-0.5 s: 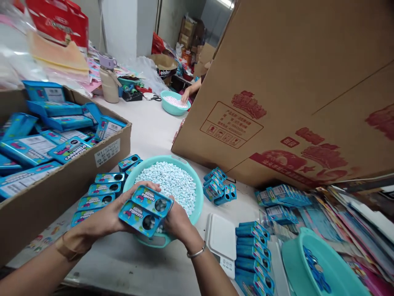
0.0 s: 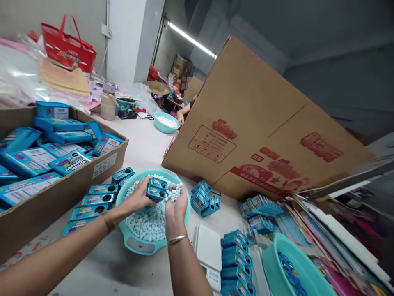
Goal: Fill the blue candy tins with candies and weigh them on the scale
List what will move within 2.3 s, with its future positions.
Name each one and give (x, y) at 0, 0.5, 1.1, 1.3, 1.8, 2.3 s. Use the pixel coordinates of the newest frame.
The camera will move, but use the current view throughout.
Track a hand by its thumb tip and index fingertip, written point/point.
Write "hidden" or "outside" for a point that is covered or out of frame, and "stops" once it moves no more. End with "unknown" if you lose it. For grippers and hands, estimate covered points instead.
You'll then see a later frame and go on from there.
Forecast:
blue candy tin: hidden hidden (169, 190) (164, 190) (167, 199) (178, 270)
blue candy tin: hidden hidden (164, 205) (159, 206) (163, 214) (172, 292)
right hand: (183, 184)/(181, 185) (181, 181)/(180, 179) (187, 183)/(180, 181) (186, 185)/(180, 183) (172, 198)/(174, 188) (218, 268)/(212, 262)

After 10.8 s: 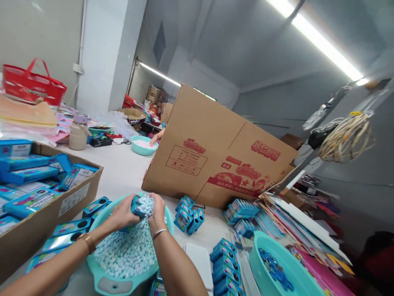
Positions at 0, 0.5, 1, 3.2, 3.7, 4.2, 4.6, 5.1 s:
blue candy tin: (143, 201) (145, 202) (146, 202) (110, 194) (136, 206) (147, 208) (146, 214) hidden
blue candy tin: (139, 210) (141, 210) (143, 210) (104, 204) (131, 216) (141, 223) (140, 227) hidden

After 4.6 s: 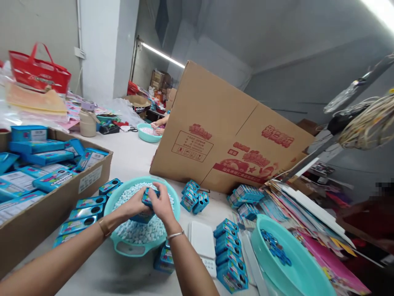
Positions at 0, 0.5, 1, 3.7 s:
blue candy tin: (151, 193) hidden hidden (172, 262)
blue candy tin: (147, 204) hidden hidden (168, 280)
right hand: (155, 188)/(153, 184) (183, 192)/(181, 193) (193, 202)/(190, 203) (121, 217)/(133, 201)

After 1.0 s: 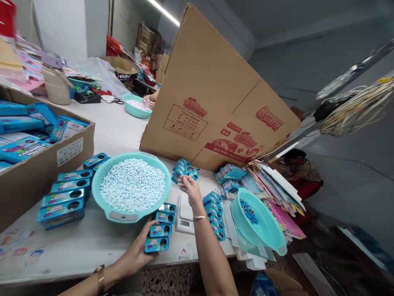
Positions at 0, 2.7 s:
right hand: (184, 176)/(181, 178) (109, 188)/(122, 173)

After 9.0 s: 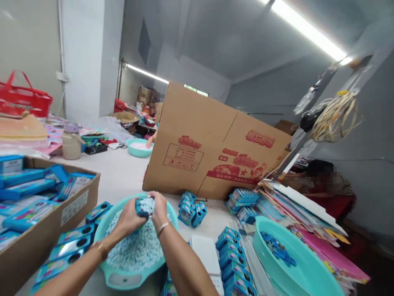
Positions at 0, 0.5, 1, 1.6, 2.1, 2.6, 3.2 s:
blue candy tin: (145, 203) (150, 201) (147, 204) (130, 218) (124, 220) (145, 210) (143, 211)
blue candy tin: (142, 211) (148, 208) (146, 213) (126, 233) (119, 235) (142, 220) (141, 222)
left hand: (145, 216)/(142, 201) (150, 216)/(148, 200) (152, 217)/(148, 202) (133, 239)/(128, 211) (126, 241)/(123, 212) (145, 227)/(144, 206) (145, 230)/(144, 206)
right hand: (153, 193)/(152, 196) (157, 193)/(155, 194) (156, 191)/(151, 194) (154, 202)/(147, 201) (144, 226)/(142, 230) (165, 193)/(161, 192) (156, 197)/(148, 201)

